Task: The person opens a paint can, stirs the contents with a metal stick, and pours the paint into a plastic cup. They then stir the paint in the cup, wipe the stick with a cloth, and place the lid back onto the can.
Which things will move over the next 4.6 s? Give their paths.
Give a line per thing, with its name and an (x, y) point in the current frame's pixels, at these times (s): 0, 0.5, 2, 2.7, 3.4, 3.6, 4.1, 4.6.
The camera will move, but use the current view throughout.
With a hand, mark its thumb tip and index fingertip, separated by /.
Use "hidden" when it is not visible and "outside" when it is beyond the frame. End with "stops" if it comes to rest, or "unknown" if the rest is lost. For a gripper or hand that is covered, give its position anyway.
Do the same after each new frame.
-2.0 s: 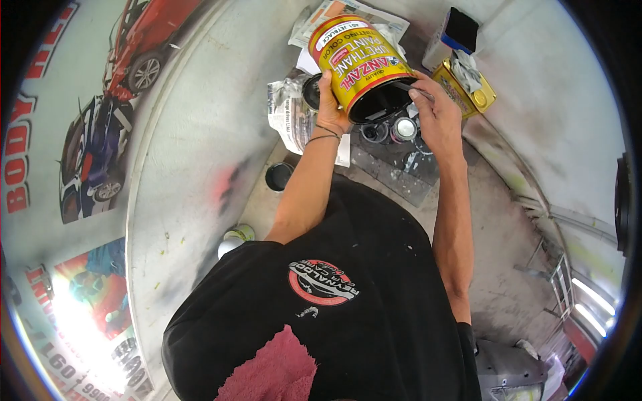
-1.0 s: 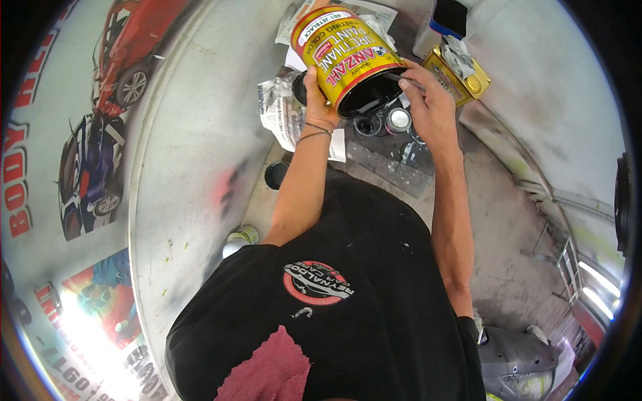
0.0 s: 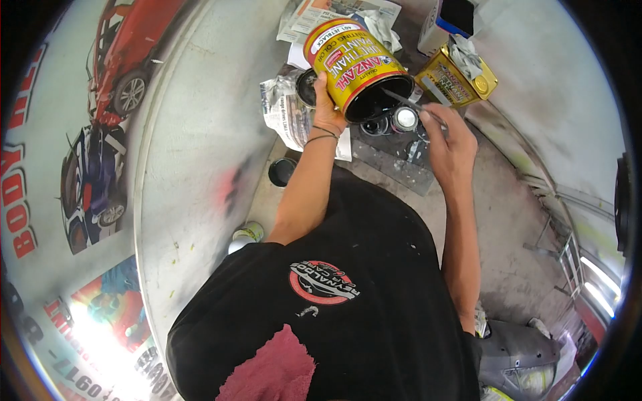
flat metal stirring stick: (406, 102) (418, 137) (408, 147) (415, 145) (414, 140) (415, 137) (423, 125) (413, 125)
right hand: (428, 118)/(429, 111) (445, 159)/(445, 156) (439, 176)/(440, 172) (448, 173)/(448, 170) (451, 157)/(451, 157) (451, 153)/(450, 152) (460, 136)/(458, 138) (446, 140)/(447, 137)

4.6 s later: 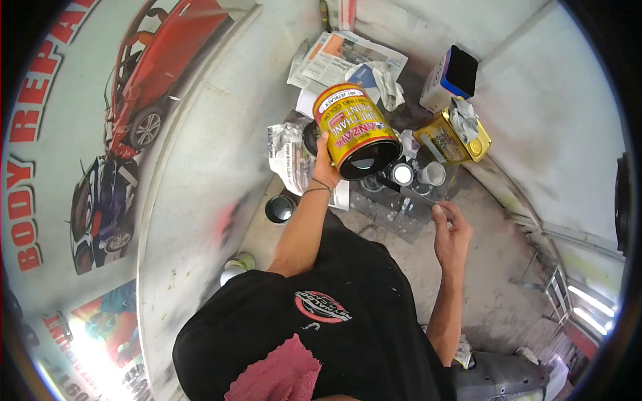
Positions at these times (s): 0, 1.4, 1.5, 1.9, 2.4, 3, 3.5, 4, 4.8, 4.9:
yellow round paint can: (356, 130) (345, 64) (342, 63) stops
round gold paint can lid: (315, 138) (315, 138) (315, 138) (315, 138) (326, 135) (311, 111) (340, 40) (346, 51) (338, 52) (338, 52)
flat metal stirring stick: (409, 193) (381, 177) stops
left hand: (323, 130)/(345, 127) (317, 65)/(346, 62) (315, 67)/(342, 64) (301, 135)/(310, 144) (306, 150)/(307, 152) (290, 115)/(291, 116) (345, 59)/(350, 56) (342, 73)/(346, 38) (325, 187)/(329, 176) (329, 183)/(336, 167)
right hand: (437, 208)/(438, 204) (390, 185)/(393, 186) (390, 186)/(394, 187) (392, 183)/(395, 184) (394, 185)/(398, 186) stops

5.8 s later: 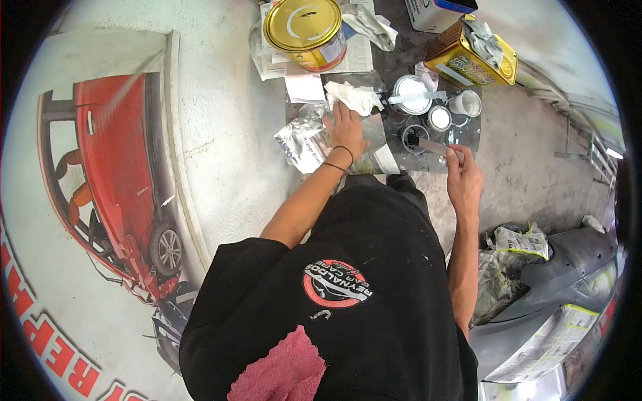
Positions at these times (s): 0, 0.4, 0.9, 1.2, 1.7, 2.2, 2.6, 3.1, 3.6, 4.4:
flat metal stirring stick: (433, 146) (435, 148) (437, 152) (458, 170) (510, 212) (507, 221) (506, 236) (506, 201) (502, 200) (531, 232)
clear plastic cup with black paint: (415, 139) (415, 139) (418, 138) (433, 151) (468, 179) (457, 176) (449, 183) (474, 193) (491, 221) (498, 206)
left hand: (367, 143)/(353, 110) (367, 138)/(358, 120) (426, 149)/(415, 122) (439, 168)/(434, 136) (483, 205)/(483, 165) (469, 212)/(469, 158) (457, 222)/(461, 166) (476, 250)/(492, 172) (487, 276)/(519, 199) (493, 259)/(520, 190)
right hand: (451, 151)/(453, 147) (455, 155)/(455, 151) (452, 164)/(453, 152) (474, 182)/(477, 172) (531, 234)/(533, 224) (533, 255)/(537, 244) (532, 271)/(536, 259) (518, 249)/(524, 237) (514, 241)/(522, 230) (542, 270)/(547, 264)

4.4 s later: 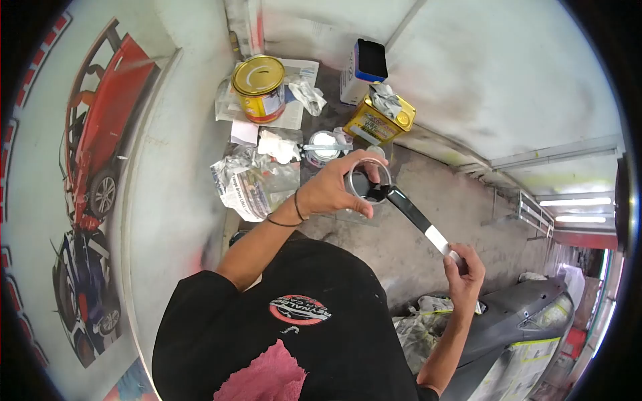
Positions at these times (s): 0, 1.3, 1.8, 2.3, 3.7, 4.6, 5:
flat metal stirring stick: (423, 225) (399, 203) (432, 218) (414, 195) (411, 216) (377, 162) (389, 202)
clear plastic cup with black paint: (369, 181) (353, 171) (358, 180) (371, 185) (329, 157) (354, 174) (339, 187)
left hand: (372, 223)/(385, 165) (359, 213)/(374, 153) (359, 219)/(379, 168) (375, 222)/(391, 173) (336, 198)/(352, 144) (365, 210)/(363, 150) (352, 220)/(354, 163)
right hand: (448, 259)/(451, 251) (427, 235)/(420, 240) (452, 254)/(443, 258) (429, 224)/(402, 239) (427, 245)/(427, 252) (400, 211)/(402, 193) (422, 236)/(420, 222)

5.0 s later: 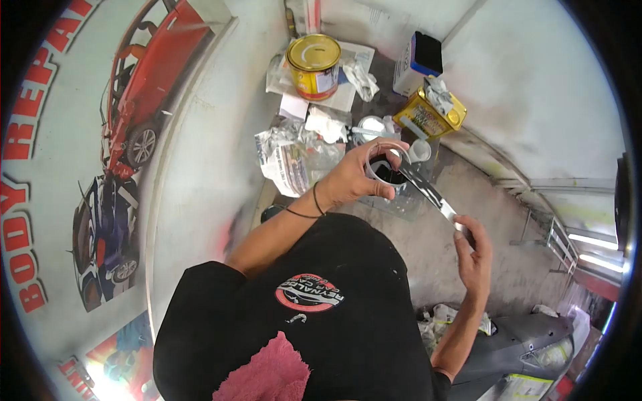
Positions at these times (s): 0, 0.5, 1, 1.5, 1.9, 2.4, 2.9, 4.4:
flat metal stirring stick: (431, 194) (446, 190) (429, 195) (450, 192) (419, 213) (408, 252) (448, 236) (464, 241)
clear plastic cup with black paint: (387, 166) (403, 168) (410, 181) (405, 163) (387, 164) (370, 190) (369, 164) (365, 166)
left hand: (395, 203)/(404, 148) (408, 205)/(417, 152) (408, 216)/(423, 167) (409, 200)/(420, 147) (387, 197)/(401, 150) (370, 217)/(382, 182) (376, 179)/(368, 147) (445, 91)/(427, 84)
right hand: (458, 235)/(458, 220) (456, 231)/(447, 223) (441, 233)/(436, 232) (456, 233)/(452, 227) (428, 249)/(435, 241) (414, 278)/(410, 278) (455, 260)/(451, 258) (461, 265)/(453, 263)

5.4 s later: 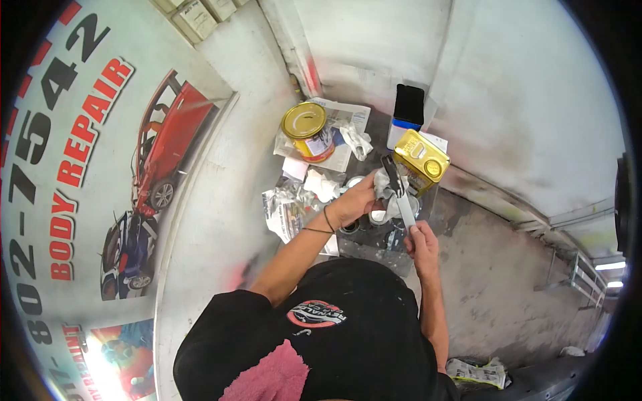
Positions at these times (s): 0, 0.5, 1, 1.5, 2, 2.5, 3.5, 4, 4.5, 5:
flat metal stirring stick: (400, 195) (399, 189) (388, 185) (387, 179) (407, 183) (374, 184) (381, 221) (395, 181) (378, 183) (366, 193)
grey stained wiping rag: (385, 185) (391, 182) (372, 157) (363, 128) (357, 184) (365, 184) (291, 137) (368, 186) (367, 183) (363, 182)
left hand: (387, 190)/(396, 174) (394, 205)/(396, 187) (388, 170)/(383, 162) (376, 140)/(370, 127) (353, 191)/(357, 180) (351, 178)/(364, 175) (279, 130)/(289, 127) (358, 184)/(368, 174) (361, 180)/(369, 175) (367, 188)/(370, 184)
right hand: (413, 227)/(408, 231) (402, 218)/(396, 226) (392, 208)/(391, 215) (399, 216)/(397, 225) (417, 212)/(409, 219) (382, 217)/(378, 227) (398, 256)/(397, 266) (402, 221)/(402, 225) (381, 217)/(379, 223) (374, 220)/(374, 223)

